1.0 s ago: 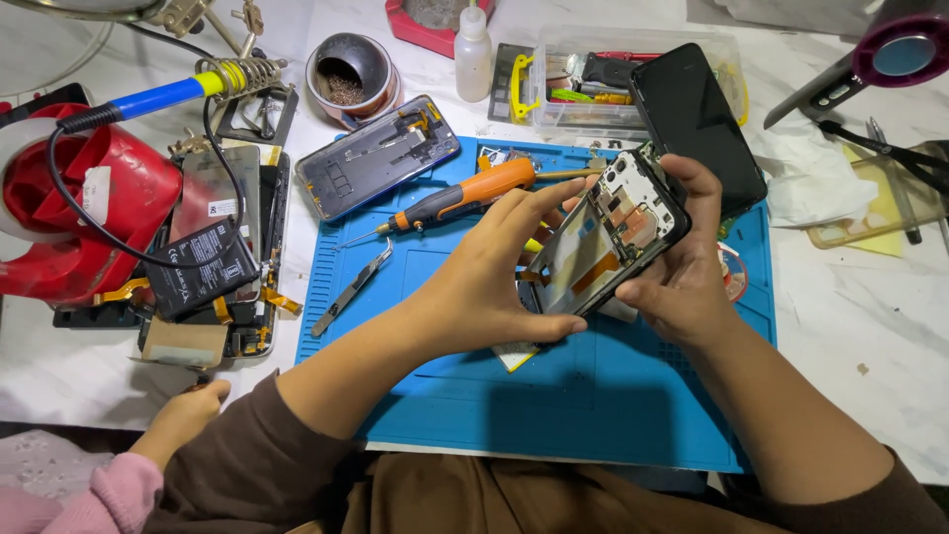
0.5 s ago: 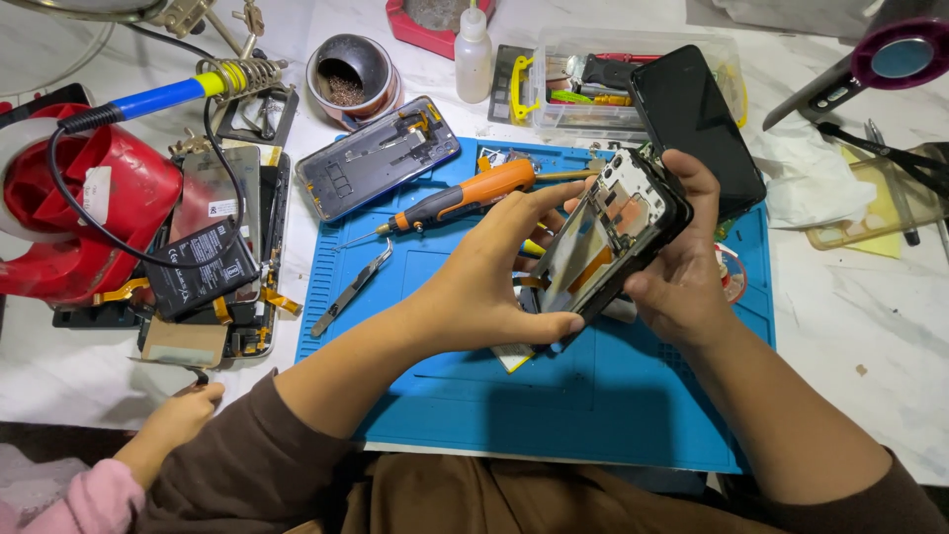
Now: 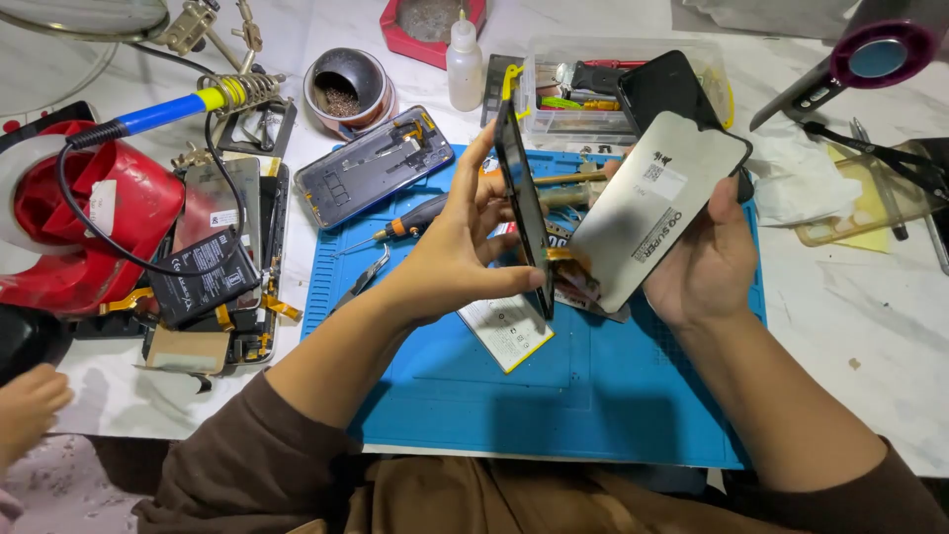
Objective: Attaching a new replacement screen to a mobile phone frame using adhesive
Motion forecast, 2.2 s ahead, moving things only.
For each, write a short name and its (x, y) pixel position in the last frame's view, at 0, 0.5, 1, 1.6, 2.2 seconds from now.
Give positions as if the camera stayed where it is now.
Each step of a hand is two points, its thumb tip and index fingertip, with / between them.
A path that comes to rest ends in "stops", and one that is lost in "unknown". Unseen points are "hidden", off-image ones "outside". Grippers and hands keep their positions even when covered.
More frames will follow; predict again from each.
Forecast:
black phone frame: (523, 208) (467, 171) (471, 201) (462, 251) (461, 262)
replacement screen with orange flex cable: (652, 208) (595, 246) (528, 290) (528, 360) (526, 359)
left hand: (543, 273)/(498, 125) (489, 236)/(475, 98) (476, 188)/(494, 170) (452, 190)/(466, 162) (475, 189)/(475, 172)
right hand: (731, 183)/(667, 129) (654, 192)/(647, 181) (584, 262)/(602, 217) (584, 320)/(583, 307) (589, 274)/(579, 237)

